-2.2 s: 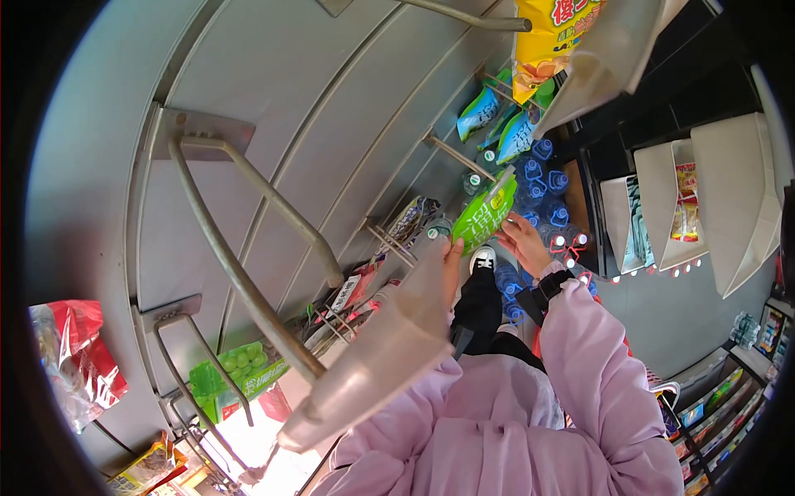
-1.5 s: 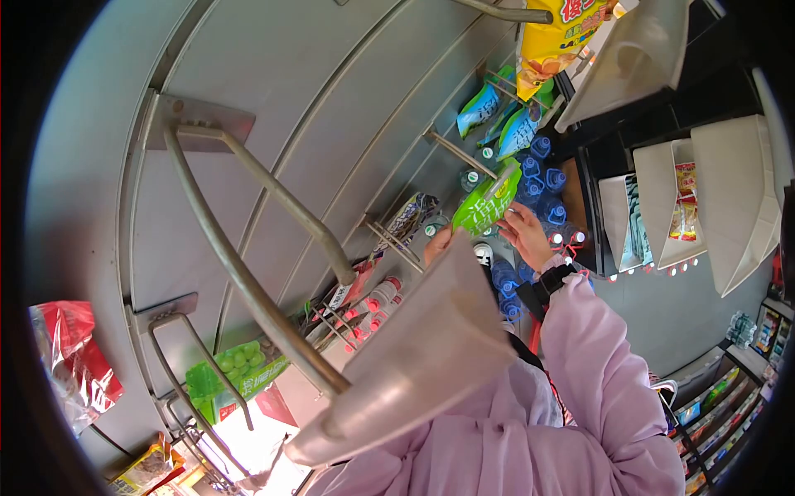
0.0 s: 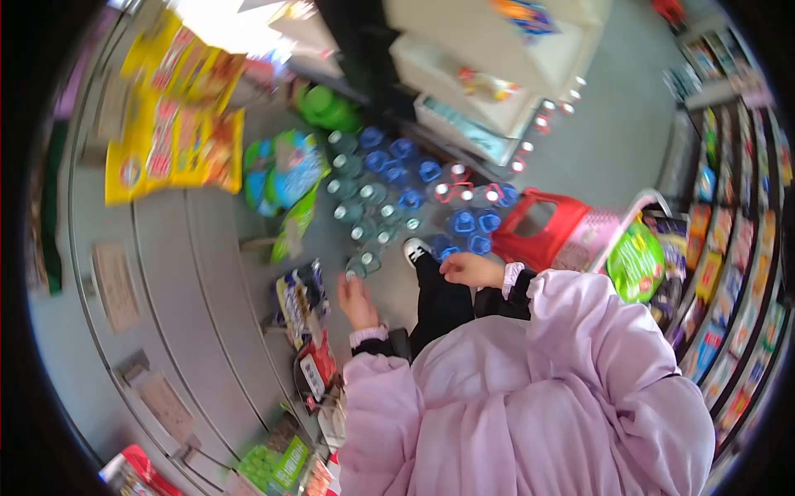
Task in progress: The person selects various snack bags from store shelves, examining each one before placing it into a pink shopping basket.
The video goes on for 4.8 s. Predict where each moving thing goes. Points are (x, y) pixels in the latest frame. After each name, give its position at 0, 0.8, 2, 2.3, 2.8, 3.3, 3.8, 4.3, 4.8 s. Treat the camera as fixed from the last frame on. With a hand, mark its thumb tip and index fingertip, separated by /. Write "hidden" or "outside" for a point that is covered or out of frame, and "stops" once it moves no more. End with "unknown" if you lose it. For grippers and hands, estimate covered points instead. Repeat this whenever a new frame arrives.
round green plum snack bag: (635, 260) (663, 279) (640, 308) (558, 298) (423, 222) (359, 147) (328, 129) (319, 123) (310, 125)
left hand: (353, 281)/(346, 276) (619, 282)/(615, 274) (608, 303)/(613, 286) (519, 310)/(524, 287) (399, 247)/(401, 234) (336, 153)/(341, 150) (319, 134)/(318, 130) (317, 134)/(311, 132) (309, 139)/(302, 137)
right hand: (448, 279)/(443, 274) (656, 302)/(663, 295) (668, 316)/(667, 322) (607, 295)/(605, 299) (480, 214)/(474, 213) (404, 155)/(403, 152) (360, 134)/(359, 137) (348, 131)/(350, 129) (336, 132)/(340, 126)

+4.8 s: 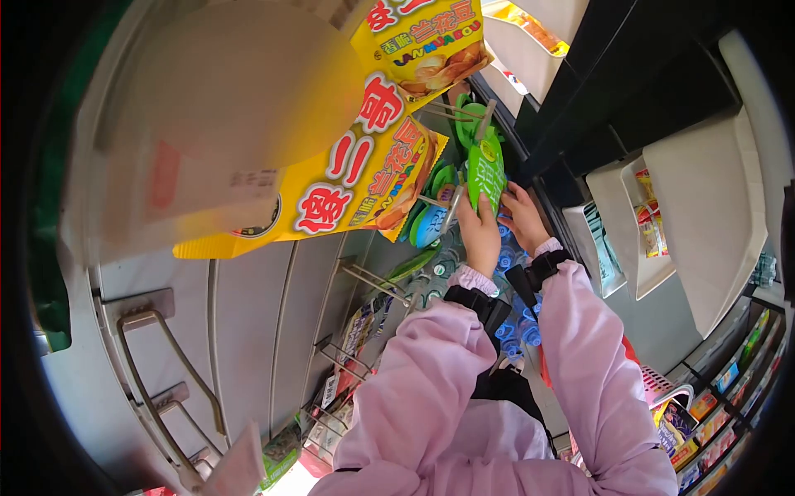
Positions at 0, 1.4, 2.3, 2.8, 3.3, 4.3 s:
round green plum snack bag: (486, 174) (479, 156) (467, 154) stops
green raisin pouch: (626, 458) (626, 458) (626, 458) (626, 458) (617, 450) outside
left hand: (481, 195)/(472, 183) (477, 176)/(465, 164) (537, 297)/(529, 278) (613, 431)/(619, 425) (598, 465)/(605, 456) outside/(590, 475)
right hand: (502, 194)/(504, 184) (500, 180)/(502, 170) (545, 342)/(541, 328) (618, 464)/(620, 454) (624, 464)/(638, 456) outside

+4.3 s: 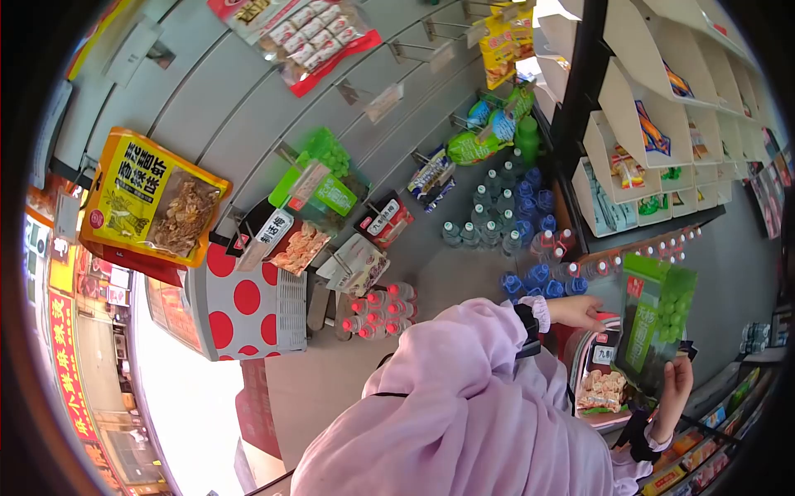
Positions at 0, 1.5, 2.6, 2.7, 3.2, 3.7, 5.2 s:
green raisin pouch: (653, 320) (352, 234) (360, 213) (358, 215) (350, 211) (335, 205) (339, 199)
left hand: (600, 329)/(601, 302) (346, 274)/(339, 260) (343, 253)/(337, 240) (343, 255)/(337, 241) (347, 246)/(342, 238) (347, 236)/(344, 228) (590, 348)/(594, 344)
right hand: (669, 363)/(671, 369) (384, 229)/(386, 231) (390, 207)/(390, 204) (390, 209)/(390, 206) (384, 199)/(385, 197) (405, 215)/(405, 200) (622, 377)/(626, 380)

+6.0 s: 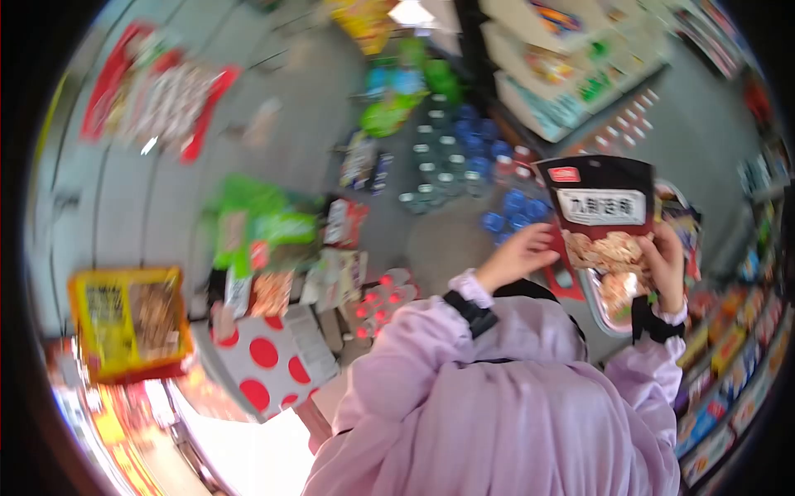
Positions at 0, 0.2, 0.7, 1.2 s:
black and maroon preserved plum pouch: (602, 219) (462, 242) (269, 353) (252, 363)
left hand: (551, 258)/(548, 226) (484, 262)/(487, 241) (328, 344)/(336, 335) (309, 361)/(312, 353)
right hand: (640, 241)/(645, 234) (561, 227)/(568, 226) (366, 306)/(373, 305) (322, 324)/(325, 323)

